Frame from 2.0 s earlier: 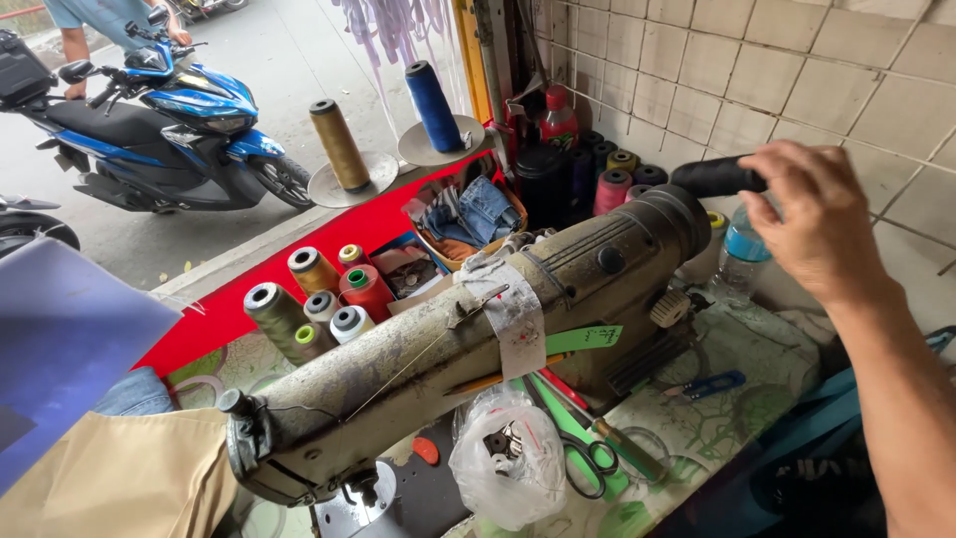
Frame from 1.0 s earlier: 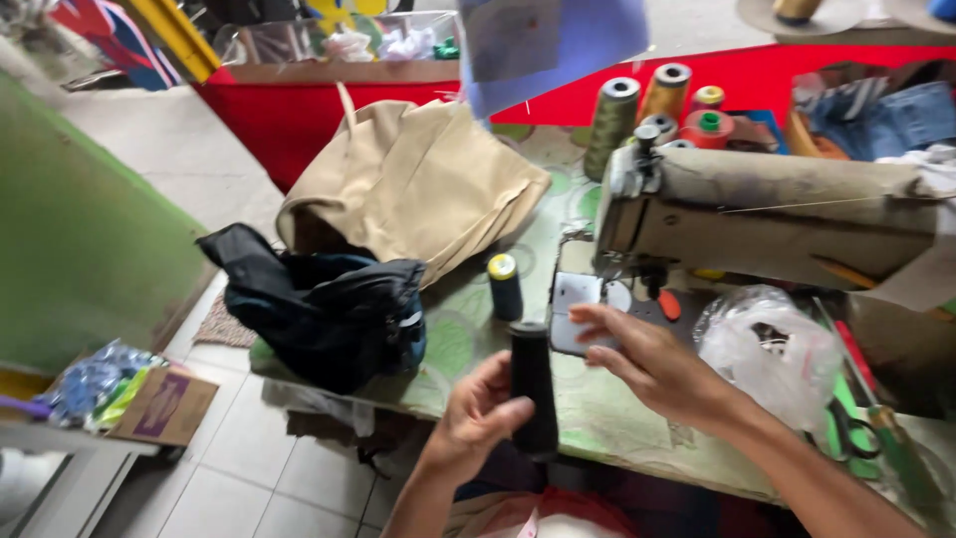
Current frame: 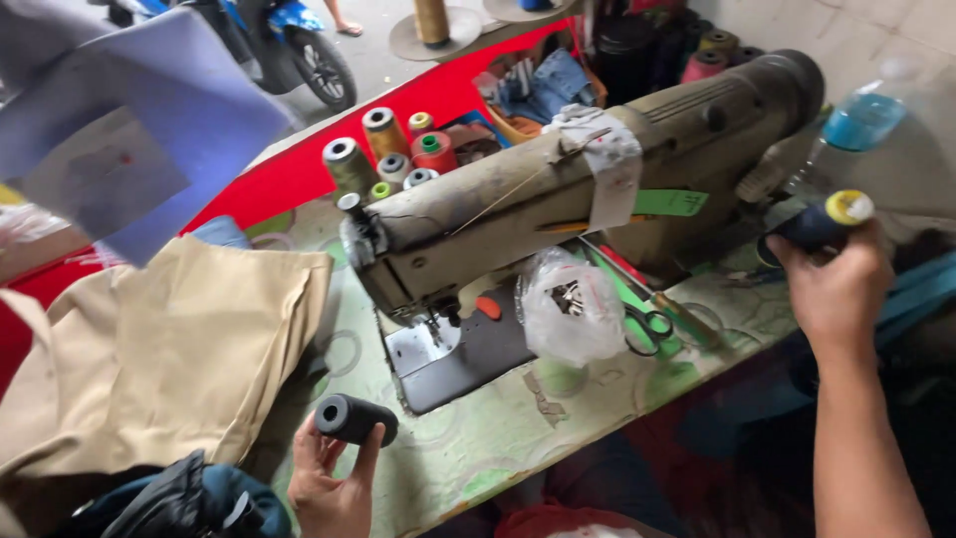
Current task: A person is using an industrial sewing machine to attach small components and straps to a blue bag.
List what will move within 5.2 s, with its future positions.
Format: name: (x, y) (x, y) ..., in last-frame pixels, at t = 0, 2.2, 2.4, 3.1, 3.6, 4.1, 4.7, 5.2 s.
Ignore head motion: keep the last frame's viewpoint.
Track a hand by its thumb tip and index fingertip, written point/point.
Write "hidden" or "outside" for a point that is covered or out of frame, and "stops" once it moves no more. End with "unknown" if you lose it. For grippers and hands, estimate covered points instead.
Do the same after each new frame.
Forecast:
black thread spool: (356, 420) (437, 423) (461, 415) (482, 415) (496, 431) (492, 407) (518, 380) (381, 320)
blue thread snips: (759, 276) hidden (549, 411) (521, 407) (538, 410) (540, 394) (583, 364) (553, 138)
left hand: (377, 431)/(328, 409) (425, 419)/(422, 387) (458, 418)/(450, 386) (430, 417)/(420, 417) (365, 398)/(366, 406) (444, 419)/(433, 412) (395, 407)/(398, 399) (424, 357)/(377, 294)
right hand: (765, 244)/(817, 224) (659, 358)/(636, 323) (518, 439)/(509, 390) (505, 438)/(481, 412) (520, 453)/(481, 413) (512, 434)/(473, 391) (542, 418)/(516, 373) (657, 79)/(638, 47)

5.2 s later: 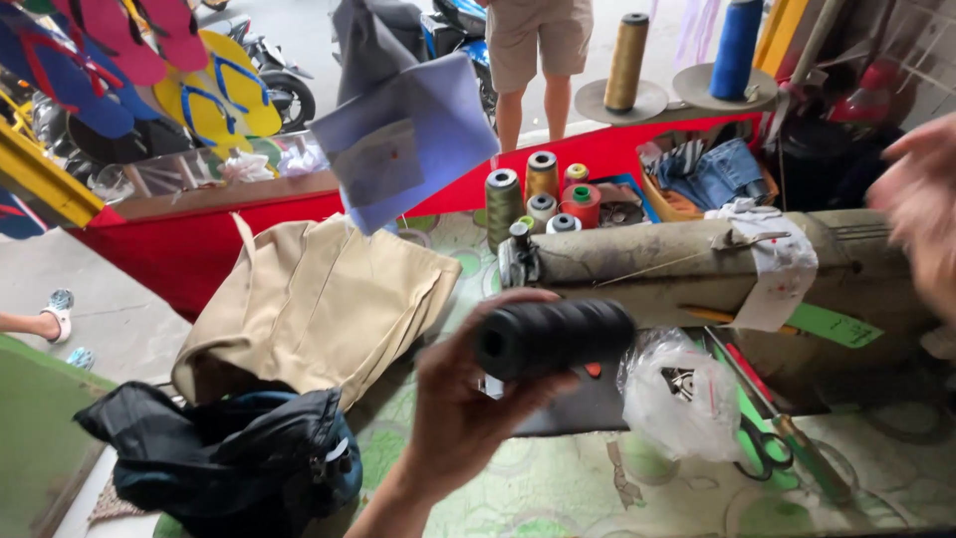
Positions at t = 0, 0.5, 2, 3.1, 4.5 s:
black thread spool: (556, 338) (647, 73) (583, 63) outside (634, 50)
gold thread spool: (626, 63) (626, 63) (626, 63) (694, 27) (704, 181)
blue thread snips: (722, 220) (752, 28) (677, 5) hidden hidden
left hand: (584, 383)/(560, 314) (659, 122)/(629, 83) (609, 93)/(589, 75) outside (657, 55)/(625, 54)
right hand: (870, 197)/(854, 161) (720, 12)/(722, 21) (641, 2)/(653, 15) (733, 31)/(752, 2) (686, 99)/(685, 98)

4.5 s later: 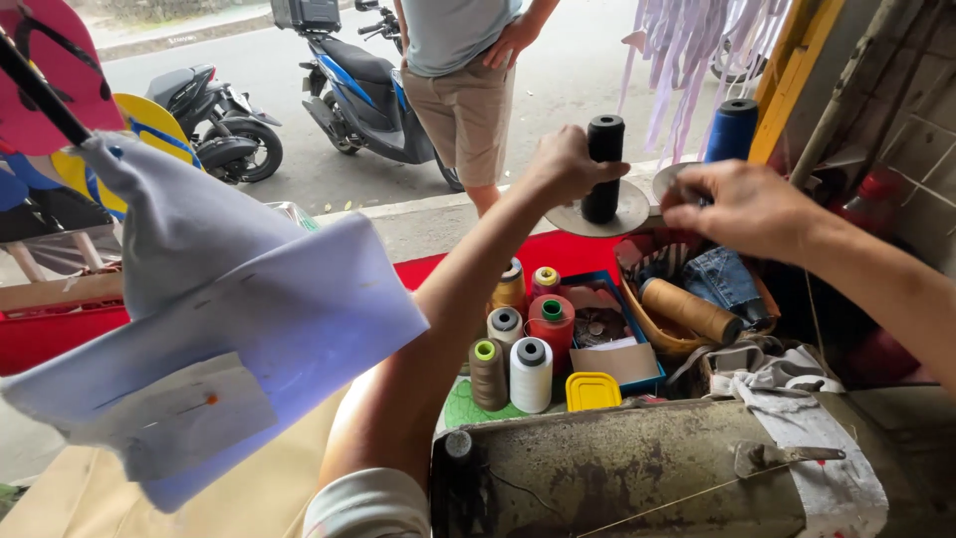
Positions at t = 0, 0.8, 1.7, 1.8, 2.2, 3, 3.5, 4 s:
blue thread snips: hidden (649, 133) (674, 129) (677, 111) (711, 43) outside outside hidden
left hand: (628, 165)/(591, 159) (615, 176)/(602, 173) (587, 40)/(607, 36) (583, 53)/(606, 48) (635, 63)/(656, 73) outside outside outside
right hand: (666, 227)/(664, 222) (601, 142)/(607, 141) (611, 94)/(616, 91) (616, 63)/(619, 61) outside outside outside outside

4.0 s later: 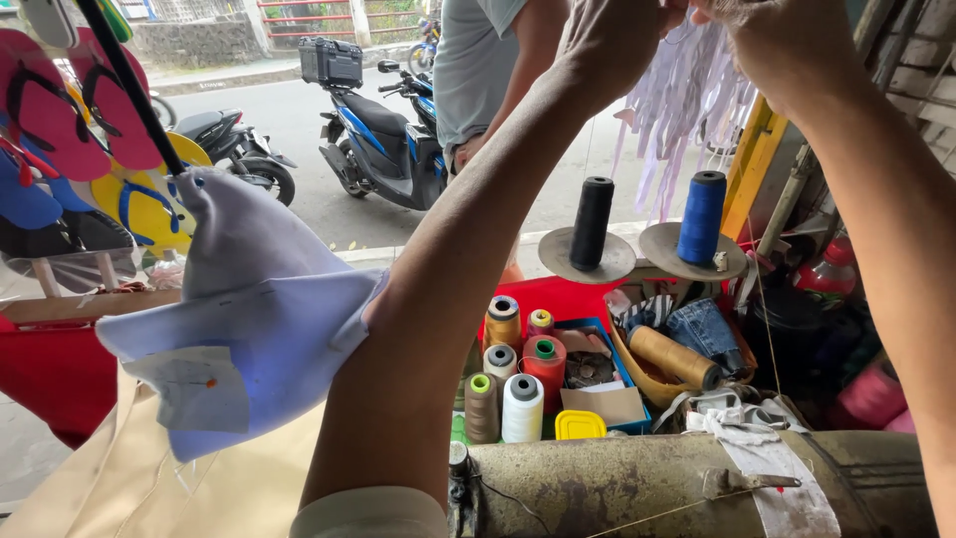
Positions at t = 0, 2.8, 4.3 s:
left hand: (670, 18)/(677, 9) outside outside
right hand: (751, 26)/outside outside outside

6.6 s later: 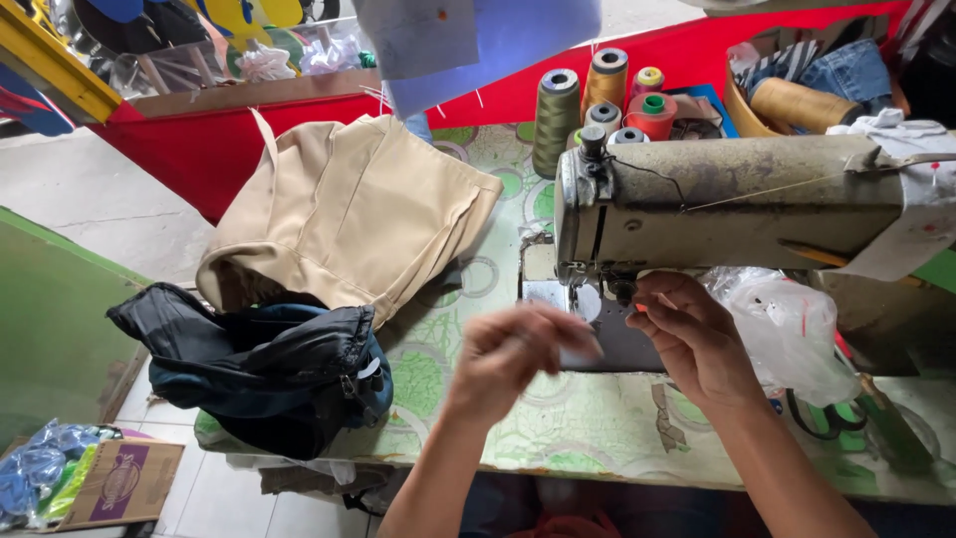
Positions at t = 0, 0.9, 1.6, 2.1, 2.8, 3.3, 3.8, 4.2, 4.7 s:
blue thread snips: (774, 405) (774, 405) (774, 405) (774, 405) (774, 405) (662, 444) (534, 488) (526, 489) (530, 482)
left hand: (551, 317)/(570, 323) (496, 269)/(514, 259) (534, 297)/(557, 310) (464, 277)/(485, 263) (542, 503)/(558, 522) (533, 493)/(554, 506) (532, 498)/(553, 515) (539, 496)/(554, 515) (544, 492)/(559, 511)
right hand: (654, 310)/(643, 285) (656, 307)/(646, 281) (651, 307)/(645, 284) (656, 310)/(650, 286) (662, 304)/(652, 279) (712, 400)/(684, 366) (561, 486)/(555, 476) (542, 499)/(540, 477) (551, 486)/(547, 471)

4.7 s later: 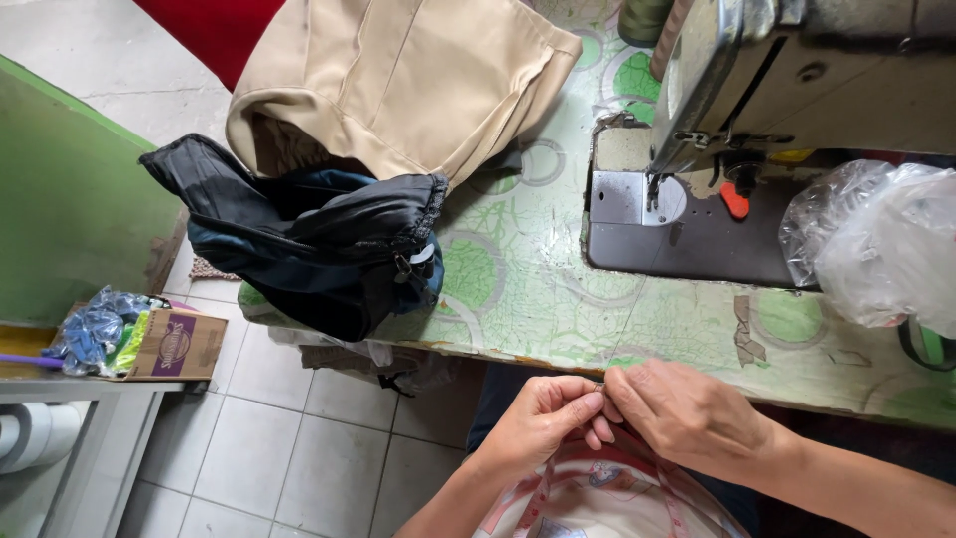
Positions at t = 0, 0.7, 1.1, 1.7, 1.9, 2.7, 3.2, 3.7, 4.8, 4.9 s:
blue thread snips: (603, 387) (718, 281) (789, 297) (789, 297) (789, 297) (789, 297) (732, 280) (699, 219) hidden hidden
left hand: (603, 397)/(617, 417) (639, 433)/(653, 432) (697, 422)/(696, 428) (642, 492)/(645, 472) (659, 449)/(670, 436) (674, 356)/(659, 376) (632, 304)/(636, 314) (638, 232)/(638, 232) (636, 196)/(633, 204) (636, 193)/(635, 201)
right hand: (617, 393)/(613, 377) (711, 298)/(707, 249) (682, 207)/(676, 191) (783, 401)/(735, 373) (783, 433)/(737, 396) (719, 358)/(711, 362) (746, 313)/(746, 273) (707, 245)/(704, 227) (706, 210)/(702, 187) (690, 205)/(687, 192)

